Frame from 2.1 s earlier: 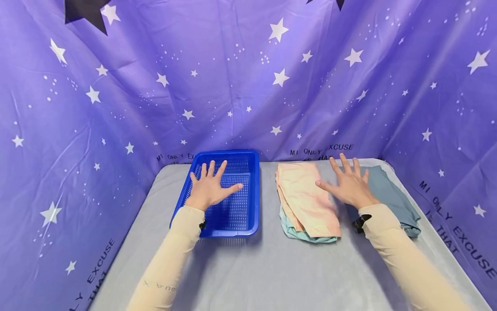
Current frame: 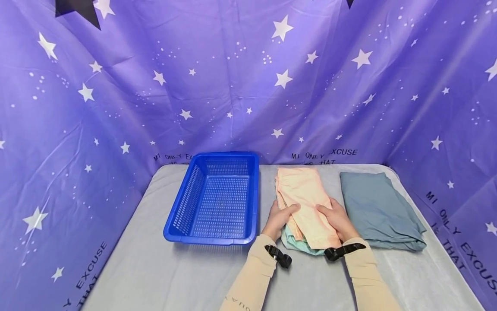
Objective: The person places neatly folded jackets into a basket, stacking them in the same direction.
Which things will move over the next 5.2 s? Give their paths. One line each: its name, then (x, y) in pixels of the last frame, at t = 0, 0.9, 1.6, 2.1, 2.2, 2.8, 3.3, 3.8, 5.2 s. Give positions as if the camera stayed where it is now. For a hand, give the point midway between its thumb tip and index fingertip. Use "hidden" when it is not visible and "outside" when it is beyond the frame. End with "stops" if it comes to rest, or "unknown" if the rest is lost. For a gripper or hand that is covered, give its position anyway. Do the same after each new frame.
folded peach and mint clothes stack: (307, 207) (305, 209) (305, 208) (305, 203) (305, 203) (299, 200) (291, 195) (279, 190) (236, 185)
left hand: (298, 203) (300, 207) (299, 205) (301, 200) (301, 199) (293, 194) (282, 185) (270, 181) (228, 176)
right hand: (325, 201) (324, 203) (326, 200) (328, 195) (328, 194) (324, 190) (317, 185) (306, 180) (262, 176)

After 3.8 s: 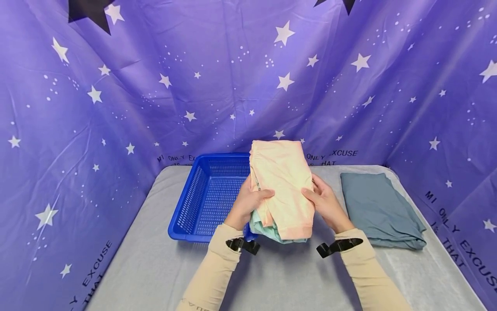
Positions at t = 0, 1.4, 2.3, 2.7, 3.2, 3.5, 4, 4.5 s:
folded peach and mint clothes stack: (281, 189) (240, 184) (231, 193) (231, 193) (230, 197) (231, 200) stops
left hand: (273, 180) (232, 176) (223, 179) (223, 180) (225, 191) (217, 183) (226, 193) (229, 193)
right hand: (307, 179) (265, 175) (258, 181) (255, 180) (250, 185) (246, 190) (240, 210) (243, 224)

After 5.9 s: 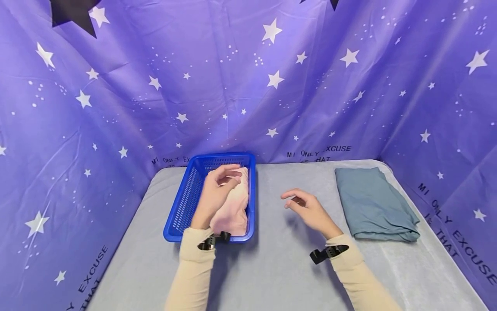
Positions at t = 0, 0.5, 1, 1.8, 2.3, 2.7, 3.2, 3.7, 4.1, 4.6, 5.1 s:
folded gray-blue jacket: (374, 204) (374, 204) (374, 204) (372, 203) (371, 205) (367, 205) (366, 206) (369, 201) (366, 201) (358, 200) (341, 196)
left hand: (244, 173) (293, 195) (326, 207) (357, 214) (355, 212) (353, 212) (351, 211) (353, 215) (350, 217) (348, 210) (330, 203)
right hand: (288, 200) (335, 195) (384, 200) (406, 207) (409, 210) (392, 212) (391, 215) (391, 213) (389, 211) (382, 210) (366, 203)

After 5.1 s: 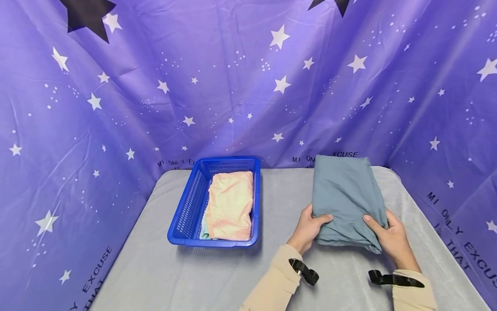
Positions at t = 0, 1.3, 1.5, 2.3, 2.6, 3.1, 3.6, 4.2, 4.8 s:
folded gray-blue jacket: (347, 202) (310, 192) (305, 191) (283, 192) (274, 192) (262, 194) (252, 198) (243, 200) (237, 199)
left hand: (336, 209) (289, 189) (284, 186) (268, 191) (261, 193) (251, 201) (236, 208) (226, 207) (222, 205)
right hand: (373, 210) (333, 196) (328, 195) (305, 196) (296, 195) (285, 196) (274, 199) (265, 202) (258, 202)

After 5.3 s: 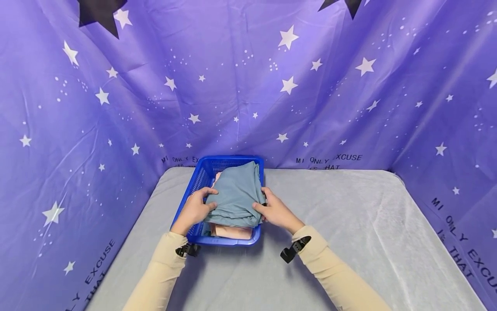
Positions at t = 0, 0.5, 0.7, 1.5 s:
right hand: (259, 197) (256, 202) (255, 207) (251, 212)

